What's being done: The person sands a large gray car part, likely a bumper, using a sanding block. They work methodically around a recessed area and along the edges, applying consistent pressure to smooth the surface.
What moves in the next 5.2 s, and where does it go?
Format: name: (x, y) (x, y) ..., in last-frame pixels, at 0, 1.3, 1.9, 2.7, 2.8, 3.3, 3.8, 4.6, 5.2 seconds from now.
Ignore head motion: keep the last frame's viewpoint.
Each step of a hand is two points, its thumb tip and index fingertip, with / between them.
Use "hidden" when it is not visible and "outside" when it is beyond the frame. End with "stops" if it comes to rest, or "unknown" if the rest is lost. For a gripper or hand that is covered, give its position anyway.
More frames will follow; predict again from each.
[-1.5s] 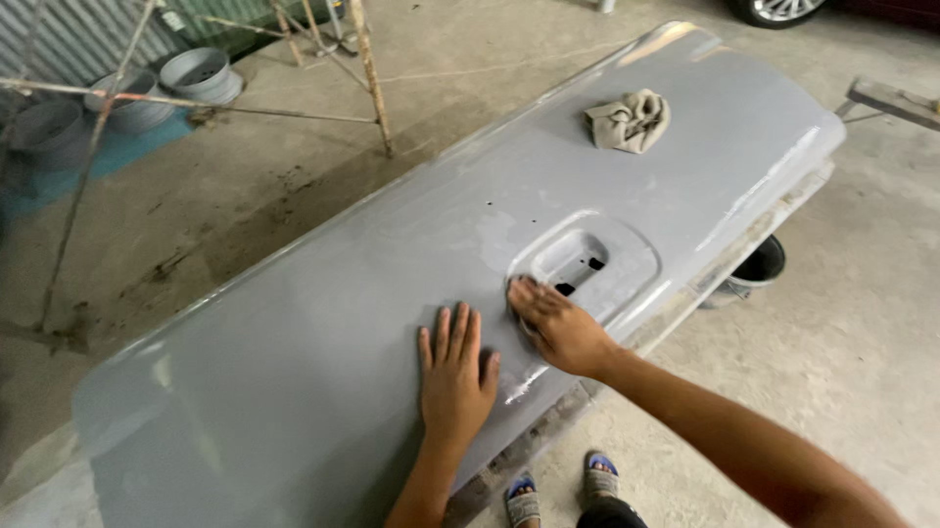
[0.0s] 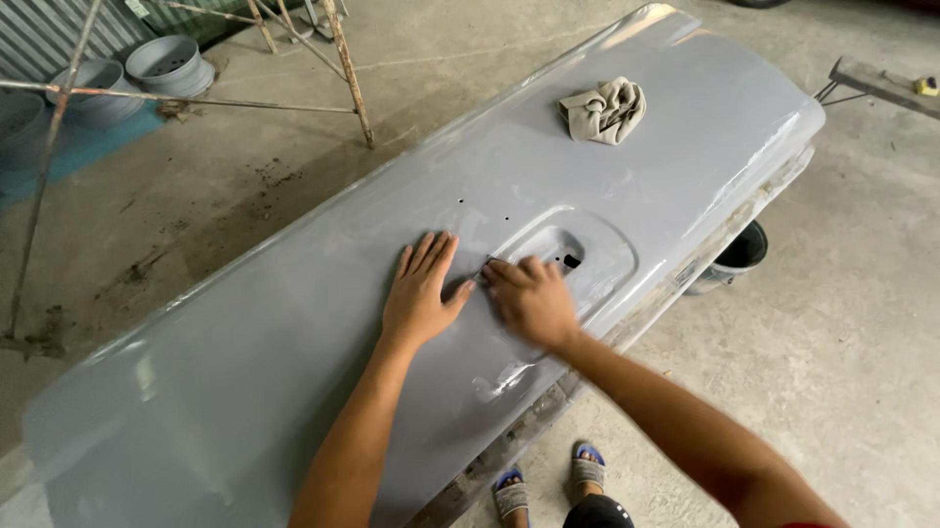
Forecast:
dark sandpaper block: (492, 279) (477, 283) (471, 301) (489, 345) (471, 304) (472, 305) (487, 265) (488, 337) (480, 305)
left hand: (469, 284)/(451, 236) (454, 274)/(445, 240) (451, 272)/(442, 239) stops
right hand: (525, 259)/(522, 241) (491, 325)/(484, 294) (490, 339)/(479, 310) (486, 346)/(475, 309) (480, 326)/(471, 291) (482, 315)/(475, 280) (493, 290)/(487, 271) (490, 340)/(478, 309) (492, 328)/(482, 308)

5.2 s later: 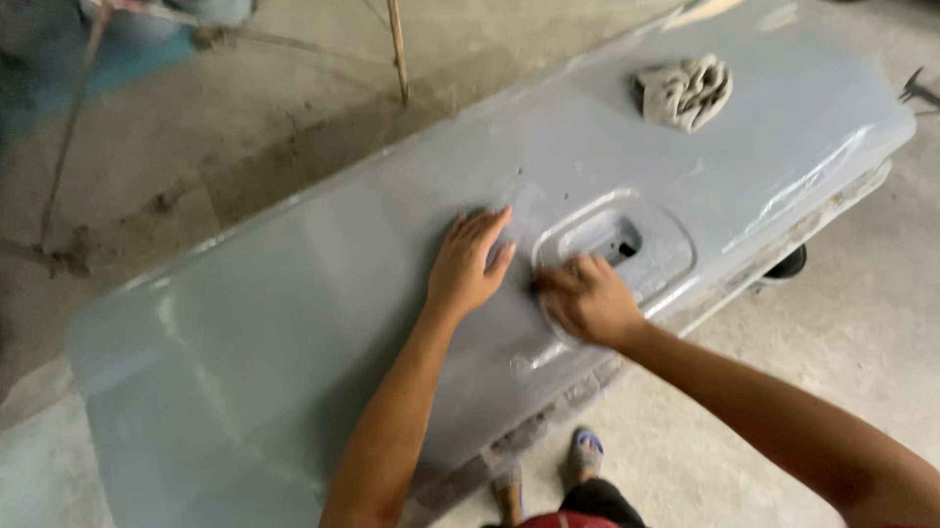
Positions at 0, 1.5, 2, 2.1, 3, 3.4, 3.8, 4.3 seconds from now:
dark sandpaper block: (539, 282) (539, 266) (542, 235) (542, 310) (707, 370) (646, 319) (607, 347) (667, 304)
left hand: (513, 239)/(508, 204) (517, 236)/(513, 202) (518, 238)/(514, 201) (520, 241)/(519, 206) (583, 386)/(587, 351) (597, 363)/(603, 332) (558, 336)/(561, 297) (561, 338)/(563, 298)
right hand: (548, 307)/(541, 285) (548, 284)/(542, 252) (548, 284)/(551, 254) (559, 327)/(544, 291) (727, 378)/(723, 346) (640, 319)/(640, 288) (632, 351)/(618, 340) (677, 314)/(661, 311)

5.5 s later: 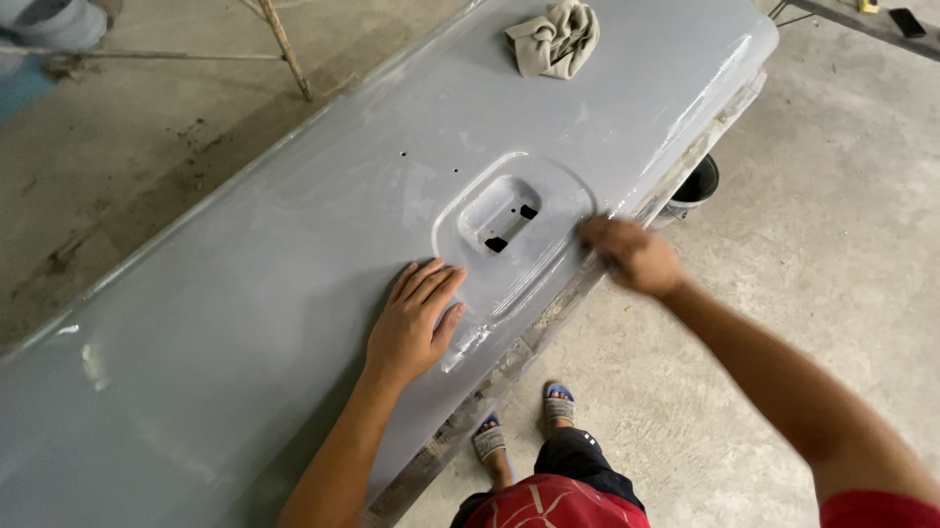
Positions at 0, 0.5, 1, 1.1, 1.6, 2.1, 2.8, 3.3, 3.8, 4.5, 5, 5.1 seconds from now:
dark sandpaper block: (589, 238) (558, 239) (531, 254) (532, 269) (520, 316) (463, 305) (547, 202) (539, 203) (532, 229) (492, 270) (511, 239) (549, 208)
left hand: (460, 307)/(459, 271) (466, 313)/(462, 275) (468, 309)/(460, 269) (467, 306)/(459, 267) (517, 314)/(512, 262) (463, 332)/(497, 285) (520, 259)/(545, 222) (516, 254)/(541, 221) (512, 272)/(543, 235) (499, 311)/(521, 263) (503, 283)/(529, 251) (539, 254)/(559, 223)
right hand: (586, 255)/(574, 253) (549, 258)/(555, 218) (544, 261)/(544, 223) (549, 274)/(540, 236) (544, 309)/(522, 309) (667, 244)/(650, 242) (562, 130)/(564, 91) (555, 133)/(557, 93) stops

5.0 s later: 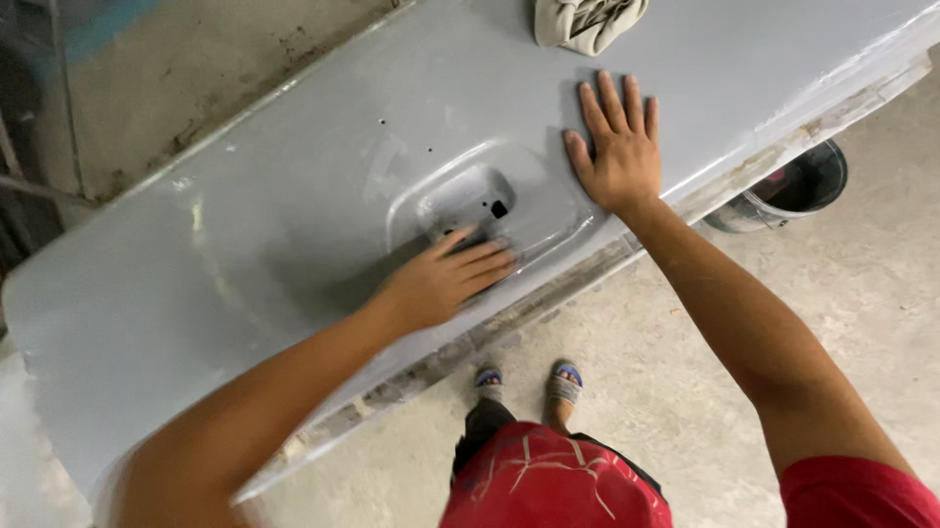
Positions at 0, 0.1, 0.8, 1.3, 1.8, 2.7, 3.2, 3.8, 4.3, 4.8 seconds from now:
dark sandpaper block: (491, 252) (544, 225) (411, 303) (416, 300) (413, 294) (419, 286) (421, 287) (448, 275) (459, 275) (461, 277)
left hand: (471, 299)/(507, 269) (521, 274)/(553, 244) (433, 334)/(454, 293) (432, 328)/(459, 292) (434, 315)/(464, 289) (418, 322)/(456, 293) (420, 325)/(457, 296) (445, 313)/(482, 290) (444, 305)/(486, 289) (442, 321)/(478, 300)

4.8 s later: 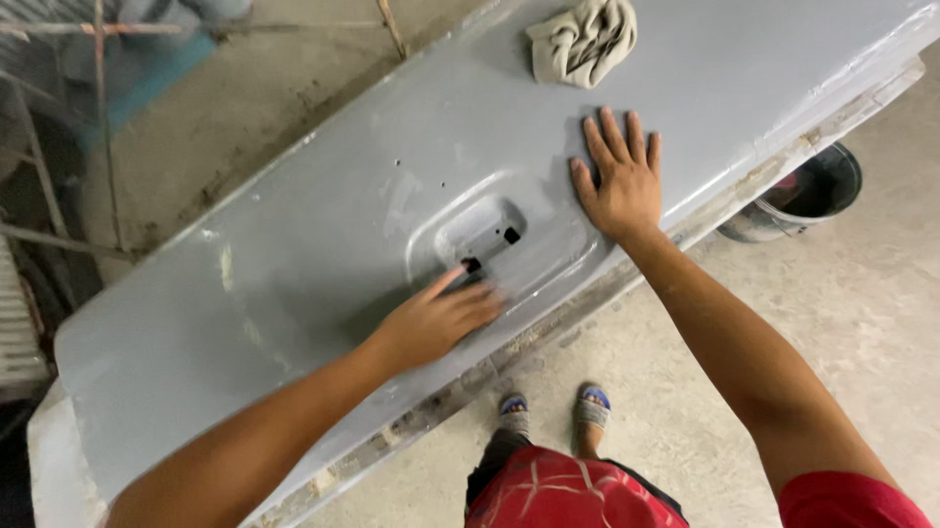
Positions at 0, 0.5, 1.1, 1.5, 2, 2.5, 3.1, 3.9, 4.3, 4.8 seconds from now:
dark sandpaper block: (474, 295) (444, 317) (651, 371) (580, 278) (568, 284) (571, 283) (468, 351) (585, 247) (468, 321) (540, 270)
left hand: (458, 339)/(492, 316) (434, 354)/(467, 326) (545, 339)/(549, 266) (523, 366)/(522, 302) (429, 392)/(417, 337) (423, 385)/(406, 330) (420, 383)/(397, 327) (434, 382)/(428, 331) (425, 379)/(419, 344) (393, 366)/(383, 333)
right hand: (576, 164)/(588, 121) (662, 226)/(640, 218) (674, 352)/(644, 332) (591, 293)/(586, 268) (567, 299)/(548, 294) (565, 300)/(548, 291) (490, 362)/(483, 348) (579, 261)/(576, 232) (498, 336)/(486, 316) (527, 299)/(523, 298)

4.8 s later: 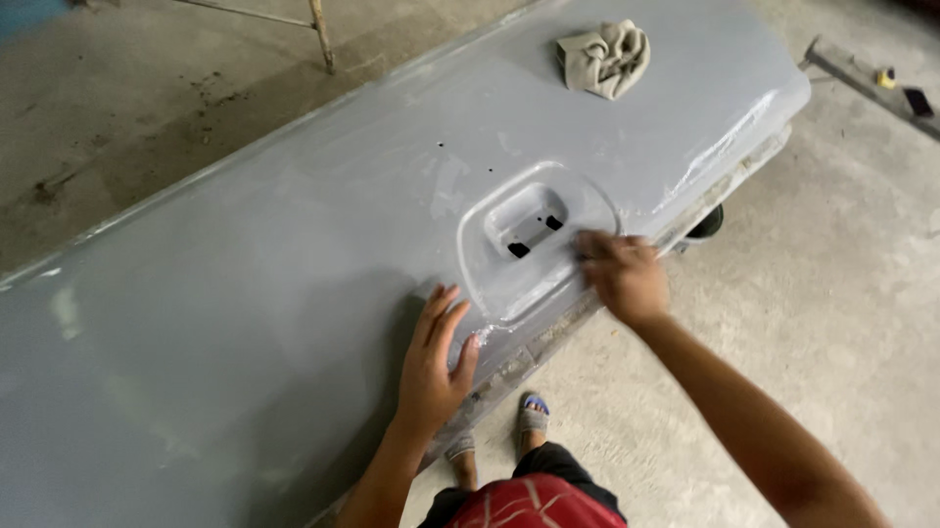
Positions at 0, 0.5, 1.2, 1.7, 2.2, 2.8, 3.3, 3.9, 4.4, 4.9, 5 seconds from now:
dark sandpaper block: (586, 248) (534, 304) (522, 305) (504, 328) (473, 296) (474, 299) (514, 323) (480, 308) (565, 292) (526, 304) (546, 308)
left hand: (473, 336)/(465, 301) (473, 331)/(463, 294) (476, 331)/(466, 297) (468, 328)/(458, 292) (465, 327)/(454, 291) (463, 330)/(455, 294) (468, 330)/(459, 294) (476, 333)/(468, 297) (530, 352)/(530, 314) (500, 397)/(478, 379) (506, 470)/(492, 431)
right hand: (572, 275)/(567, 274) (546, 318)/(531, 301) (544, 330)/(529, 318) (497, 333)/(485, 301) (487, 316)/(475, 285) (492, 327)/(483, 298) (538, 339)/(515, 323) (502, 329)/(494, 306) (588, 309)/(576, 299) (528, 336)/(520, 324) (530, 334)/(521, 323)

